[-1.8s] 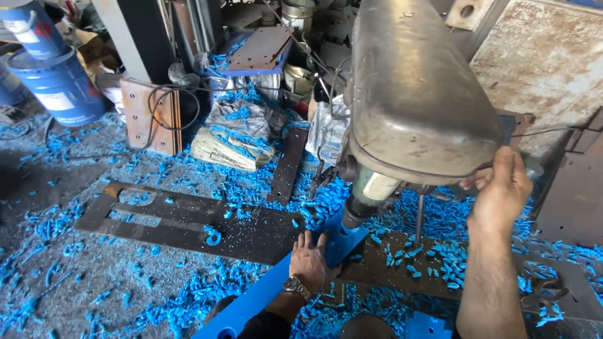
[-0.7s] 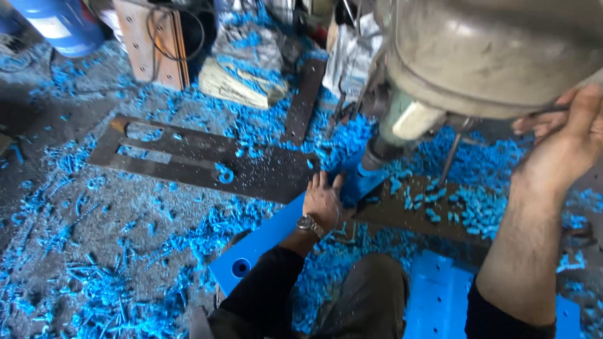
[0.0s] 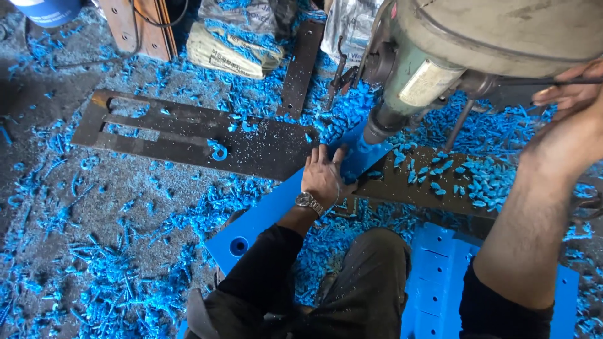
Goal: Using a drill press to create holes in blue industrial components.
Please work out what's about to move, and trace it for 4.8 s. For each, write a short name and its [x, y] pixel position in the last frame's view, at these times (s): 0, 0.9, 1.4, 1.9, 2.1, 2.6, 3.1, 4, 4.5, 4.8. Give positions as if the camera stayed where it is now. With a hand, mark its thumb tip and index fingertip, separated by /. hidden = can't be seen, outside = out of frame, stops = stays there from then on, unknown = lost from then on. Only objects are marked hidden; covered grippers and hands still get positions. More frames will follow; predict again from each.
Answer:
drill press feed handle with metal spokes: [532, 82] [516, 92] [523, 90] [522, 97] [535, 96] [522, 101] [505, 108] [492, 109] [490, 112] [481, 115]
right hand: [601, 91]/[576, 91] [594, 105]/[560, 103] [588, 105]/[564, 107] [594, 113]/[559, 122] [593, 126]/[552, 130] [583, 133]/[557, 131] [576, 142]/[542, 145] [571, 154]/[540, 154] [556, 151]/[533, 147] [557, 161]/[532, 157]

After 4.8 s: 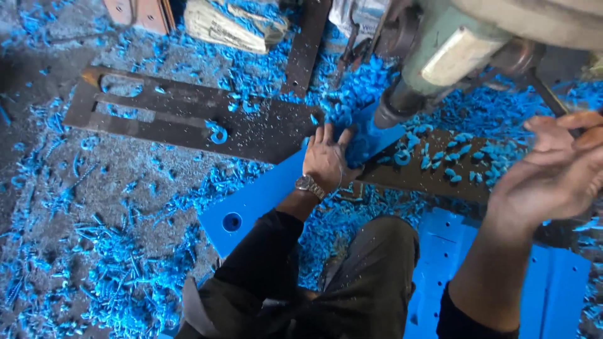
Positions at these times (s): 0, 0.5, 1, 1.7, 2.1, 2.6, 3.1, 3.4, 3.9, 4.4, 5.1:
blue plastic plate with two counterbored holes: [295, 177] [296, 181] [295, 180] [281, 223] [293, 262] [298, 275] [297, 280] [301, 284] [299, 287] [178, 290] outside
drill press feed handle with metal spokes: [548, 95] [558, 68] [511, 74] [494, 145] stops
left hand: [359, 172]/[352, 127] [360, 173]/[352, 128] [356, 175]/[348, 128] [339, 223]/[336, 173] [349, 273]/[359, 224] [356, 292]/[364, 246] [353, 302]/[362, 254] [355, 308]/[367, 257] [341, 315]/[350, 255] [215, 294]/[175, 251] outside
right hand: outside/[574, 145] outside/[601, 112] [527, 42]/[501, 60] [406, 219]/[405, 216] [390, 222]/[399, 223] [397, 240]/[402, 240] [431, 280]/[423, 282] [435, 244]/[430, 243] [357, 272]/[357, 243] [329, 259]/[332, 244] [194, 328]/[200, 318]

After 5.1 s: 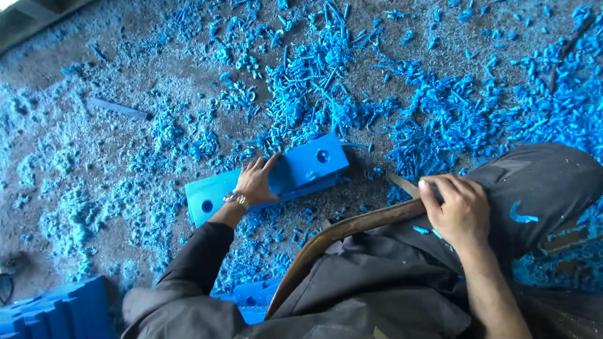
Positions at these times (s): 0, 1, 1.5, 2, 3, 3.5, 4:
left hand: [278, 202]/[278, 151] [290, 203]/[297, 150] outside outside outside outside outside
right hand: [422, 184]/[425, 183] [425, 184]/[432, 186] outside unknown

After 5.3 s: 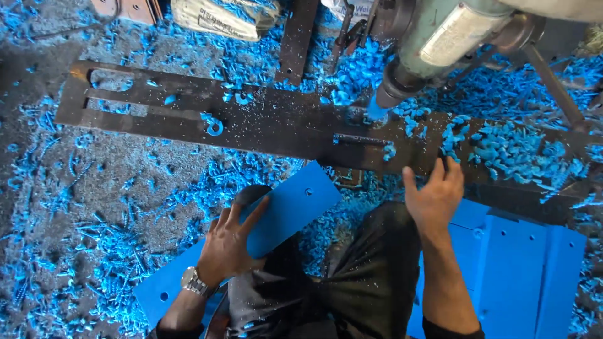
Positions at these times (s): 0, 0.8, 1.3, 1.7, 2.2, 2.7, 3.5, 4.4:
blue plastic plate with two small holes: [236, 243] [249, 246] [272, 221] [284, 211] [271, 198] [242, 180] [239, 184] [301, 170]
drill press feed handle with metal spokes: [545, 75] [545, 75] [539, 62] [490, 63] [494, 90] [495, 89] [492, 90] [476, 84]
left hand: [264, 266]/[268, 195] [282, 263]/[290, 195] [302, 240]/[303, 175] [327, 218]/[320, 163] [313, 201]/[300, 142] [339, 172]/[330, 144] [287, 156]/[256, 112] [358, 163]/[353, 113]
right hand: [400, 171]/[426, 156] [506, 141]/[510, 143] outside [502, 53]/[473, 76] [487, 122]/[465, 137] [489, 122]/[468, 139] [483, 121]/[462, 135] [486, 85]/[455, 95]

